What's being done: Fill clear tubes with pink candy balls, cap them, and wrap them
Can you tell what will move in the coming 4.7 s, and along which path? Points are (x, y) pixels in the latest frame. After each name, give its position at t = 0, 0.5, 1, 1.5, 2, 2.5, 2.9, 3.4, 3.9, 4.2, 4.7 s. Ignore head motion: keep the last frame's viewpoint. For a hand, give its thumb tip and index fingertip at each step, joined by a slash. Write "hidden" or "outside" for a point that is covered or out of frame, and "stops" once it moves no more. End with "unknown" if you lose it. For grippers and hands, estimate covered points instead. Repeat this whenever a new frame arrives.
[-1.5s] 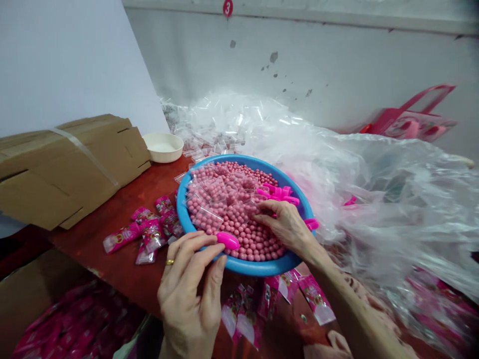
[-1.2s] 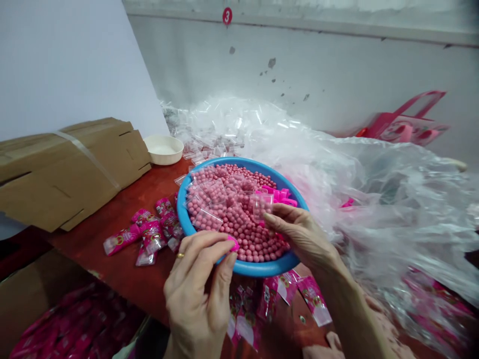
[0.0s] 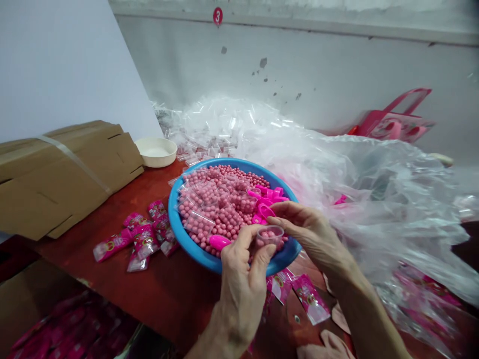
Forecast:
clear tube of pink candy balls: (268, 242) (252, 242) (263, 260) (275, 282) (289, 283) (303, 305) (307, 309) (312, 309) (331, 333) (330, 338) (319, 315)
pink flip-top cap: (266, 212) (258, 231) (269, 248) (291, 268) (302, 271) (310, 296) (316, 294) (322, 300) (340, 325) (344, 329) (336, 312)
left hand: (269, 242)/(274, 233) (250, 241)/(256, 233) (264, 258)/(269, 248) (297, 281)/(287, 269) (296, 280)/(285, 247) (315, 296)/(314, 288) (355, 341)/(325, 283) (347, 326)/(338, 329) outside/(353, 352) outside (374, 341)/(352, 346)
right hand: (269, 217)/(269, 214) (273, 237)/(263, 231) (291, 254)/(273, 243) (309, 295)/(300, 274) (311, 306)/(301, 261) (317, 327)/(316, 291) (324, 324)/(312, 271) (325, 322)/(329, 283) (351, 337)/(338, 294) (357, 343)/(325, 298) unknown

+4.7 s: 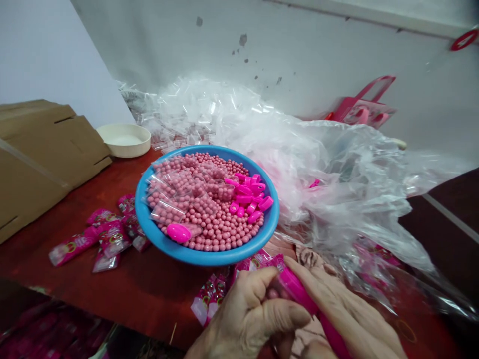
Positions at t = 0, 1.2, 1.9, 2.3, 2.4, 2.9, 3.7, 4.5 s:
clear candy tube with pink cap: (182, 232) (182, 232) (182, 232) (182, 232) (182, 232) (182, 232) (178, 227) (177, 223)
clear tube of pink candy balls: (278, 294) (277, 291) (276, 278) (282, 297) (280, 289) (244, 239) (200, 237) (198, 232)
pink flip-top cap: (296, 288) (288, 280) (288, 267) (292, 287) (288, 279) (272, 234) (197, 240) (192, 237)
clear tube of pink candy balls: hidden hidden hidden hidden hidden hidden (209, 198) (240, 222)
left hand: (324, 312)/(307, 317) (284, 295)/(271, 264) (294, 278)/(284, 253) (291, 295)/(290, 297) (292, 290)/(292, 292) (230, 249)/(230, 239) (205, 235)/(202, 230) (247, 223)/(247, 215)

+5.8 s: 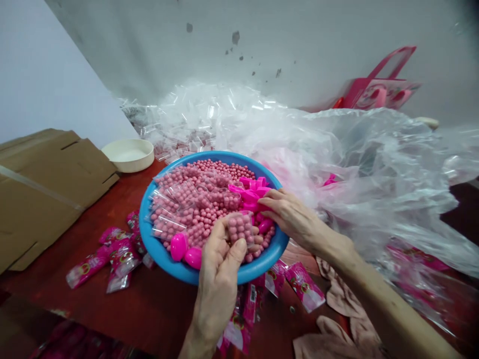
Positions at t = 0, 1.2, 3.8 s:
clear tube of pink candy balls: (242, 232) (252, 235) (261, 286)
pink flip-top cap: (264, 209) (257, 208) (265, 260)
left hand: (245, 234)/(245, 217) (255, 236)/(256, 227) (264, 271)/(264, 261)
right hand: (269, 210)/(255, 209) (266, 194)/(266, 209) (264, 286)/(270, 242)

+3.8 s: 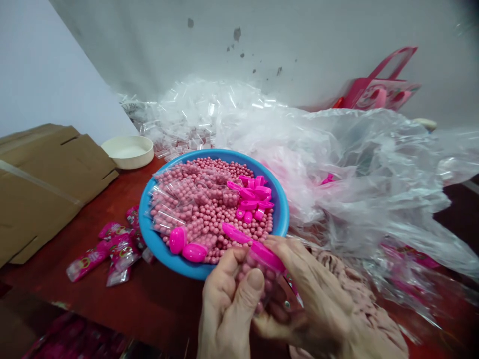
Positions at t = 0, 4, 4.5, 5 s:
clear tube of pink candy balls: (257, 278) (279, 332) (282, 334) (279, 337)
pink flip-top cap: (262, 254) (286, 306) (287, 309) (287, 316)
right hand: (260, 279)/(266, 237) (277, 315)/(265, 290) (268, 347)/(283, 287) (282, 346)/(281, 303)

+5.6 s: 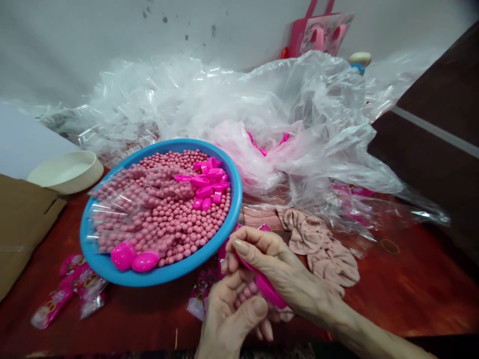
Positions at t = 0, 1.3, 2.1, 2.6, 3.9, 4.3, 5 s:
clear tube of pink candy balls: (252, 298) (249, 298) (247, 297) (249, 292) (238, 303) (236, 302) (237, 309)
pink flip-top cap: (268, 288) (254, 273) (252, 269) (251, 267) (242, 283) (245, 279) (244, 291)
left hand: (268, 297)/(271, 274) (247, 290)/(243, 256) (248, 272)/(253, 260) (243, 278)/(241, 252) (264, 306)/(258, 303) (260, 301)/(256, 307) (265, 319)/(256, 319)
right hand: (231, 243)/(229, 259) (242, 317)/(240, 258) (250, 248)/(230, 250) (254, 304)/(258, 244) (248, 301)/(235, 295) (254, 280)/(242, 266) (261, 294)/(241, 302)

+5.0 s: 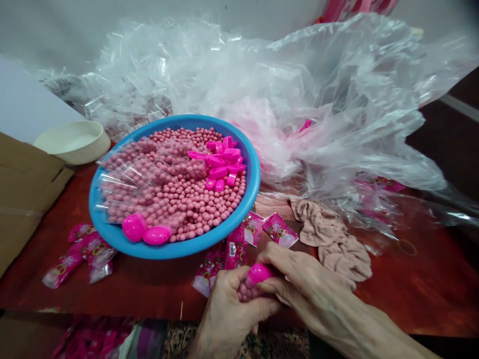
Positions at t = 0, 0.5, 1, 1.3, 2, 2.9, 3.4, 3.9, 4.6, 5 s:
clear tube of pink candy balls: (248, 290) (250, 294) (251, 296) (253, 302) (250, 288) (246, 290) (247, 294) (253, 293) (243, 310) (248, 294)
pink flip-top cap: (260, 274) (260, 277) (264, 284) (269, 295) (256, 272) (253, 273) (254, 279) (260, 269) (275, 266) (278, 270)
left hand: (277, 303)/(268, 302) (270, 292)/(257, 301) (260, 299)/(252, 306) (267, 307)/(251, 314) (278, 303)/(267, 301) (276, 291)/(262, 301) (271, 299)/(259, 301) (278, 305)/(266, 303) (263, 300)/(265, 287) (270, 304)/(269, 289)

